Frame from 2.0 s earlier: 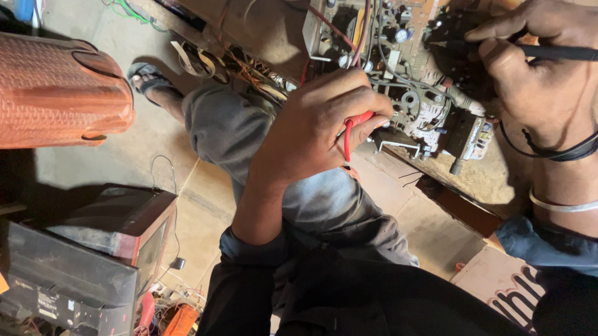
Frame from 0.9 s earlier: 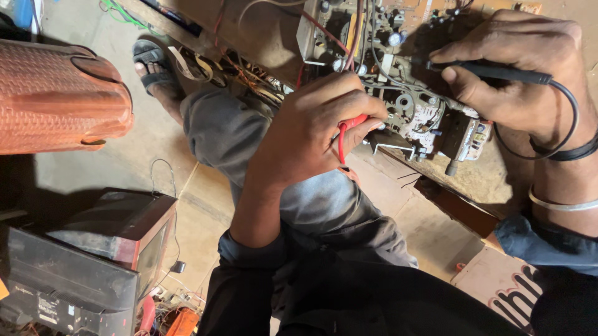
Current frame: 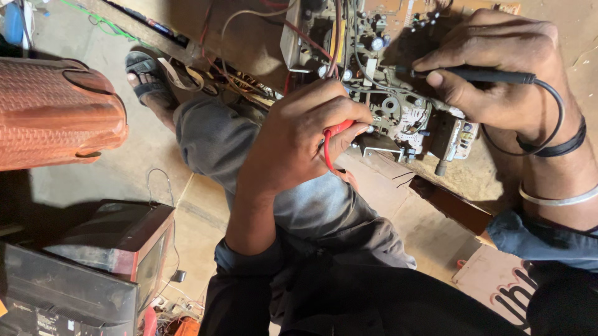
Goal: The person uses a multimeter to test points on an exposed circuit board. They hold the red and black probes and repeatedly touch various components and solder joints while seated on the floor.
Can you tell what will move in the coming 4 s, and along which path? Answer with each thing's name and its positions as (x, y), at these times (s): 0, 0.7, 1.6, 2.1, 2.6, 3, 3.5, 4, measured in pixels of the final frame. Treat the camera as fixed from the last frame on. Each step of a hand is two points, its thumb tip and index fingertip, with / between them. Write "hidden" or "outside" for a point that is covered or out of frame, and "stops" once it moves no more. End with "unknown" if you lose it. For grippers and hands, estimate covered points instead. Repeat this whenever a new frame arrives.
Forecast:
black multimeter probe: (470, 74) (495, 56) (497, 57) (468, 66) (466, 64) (465, 66) (470, 62) (465, 64)
right hand: (435, 75)/(430, 62) (453, 55)/(445, 56) (453, 56)/(445, 59) (430, 69)/(432, 56) (430, 74)/(433, 56) (431, 74)/(432, 57) (432, 68)/(435, 53) (429, 68)/(429, 53)

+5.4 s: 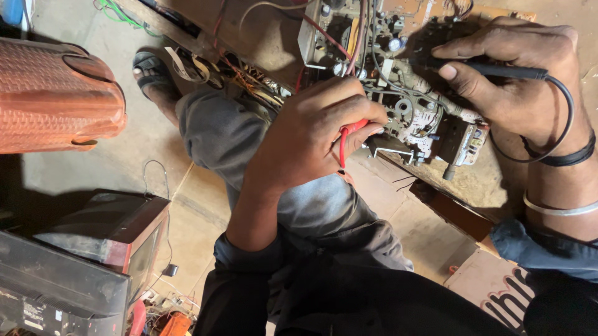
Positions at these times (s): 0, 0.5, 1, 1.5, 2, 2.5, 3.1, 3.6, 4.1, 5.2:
black multimeter probe: (482, 68) (504, 50) (452, 29) (449, 29) (447, 29) (447, 29) (449, 29) (444, 31) (455, 30) (455, 38)
right hand: (444, 73)/(450, 53) (477, 59)/(499, 43) (467, 54)/(477, 37) (470, 47)/(462, 25) (474, 48)/(460, 24) (473, 47)/(461, 25) (473, 47)/(463, 23) (468, 49)/(459, 28) (467, 45)/(458, 21) (466, 54)/(458, 23)

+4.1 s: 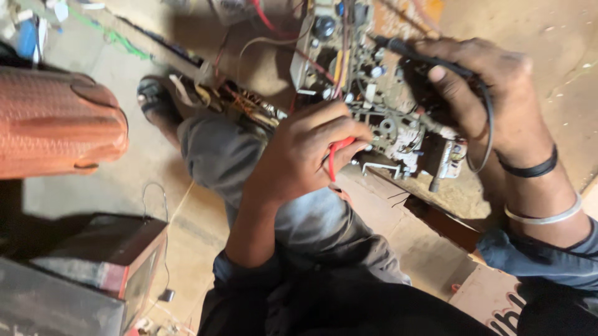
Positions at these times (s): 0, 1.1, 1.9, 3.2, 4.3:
black multimeter probe: (426, 58) (427, 64) (430, 65) (462, 74) (450, 69)
right hand: (437, 70)/(428, 50) (437, 78)/(429, 52) (437, 77)/(429, 51) (451, 81)/(458, 68) (442, 77)/(451, 65)

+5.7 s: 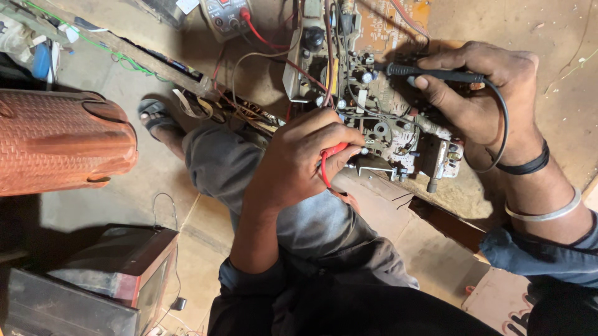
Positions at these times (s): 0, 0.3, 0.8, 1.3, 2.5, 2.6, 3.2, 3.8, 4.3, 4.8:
right hand: (419, 80)/(432, 66) (426, 79)/(433, 65) (427, 77)/(430, 66) (428, 77)/(435, 65) (429, 75)/(434, 66) (430, 77)/(432, 65) (426, 76)/(433, 67) (428, 76)/(435, 65) (434, 82)/(446, 72) (434, 81)/(443, 70)

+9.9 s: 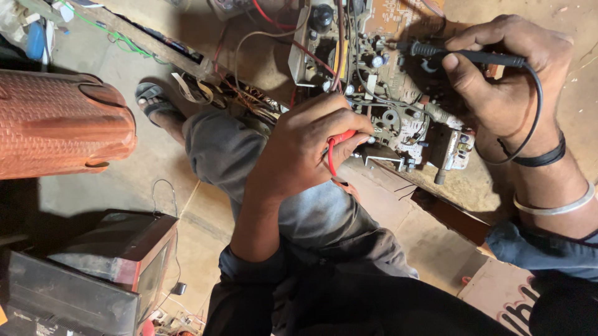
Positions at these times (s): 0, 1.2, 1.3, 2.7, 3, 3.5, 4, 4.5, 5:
black multimeter probe: (463, 55) (471, 42) (470, 42) (459, 69) (454, 76) stops
right hand: (459, 67)/(461, 55) (463, 44)/(460, 38) (461, 47)/(460, 40) (443, 72)/(447, 59) (443, 80)/(443, 59) (441, 81)/(440, 62) (438, 81)/(440, 65) (442, 80)/(440, 63) (438, 78)/(442, 60)

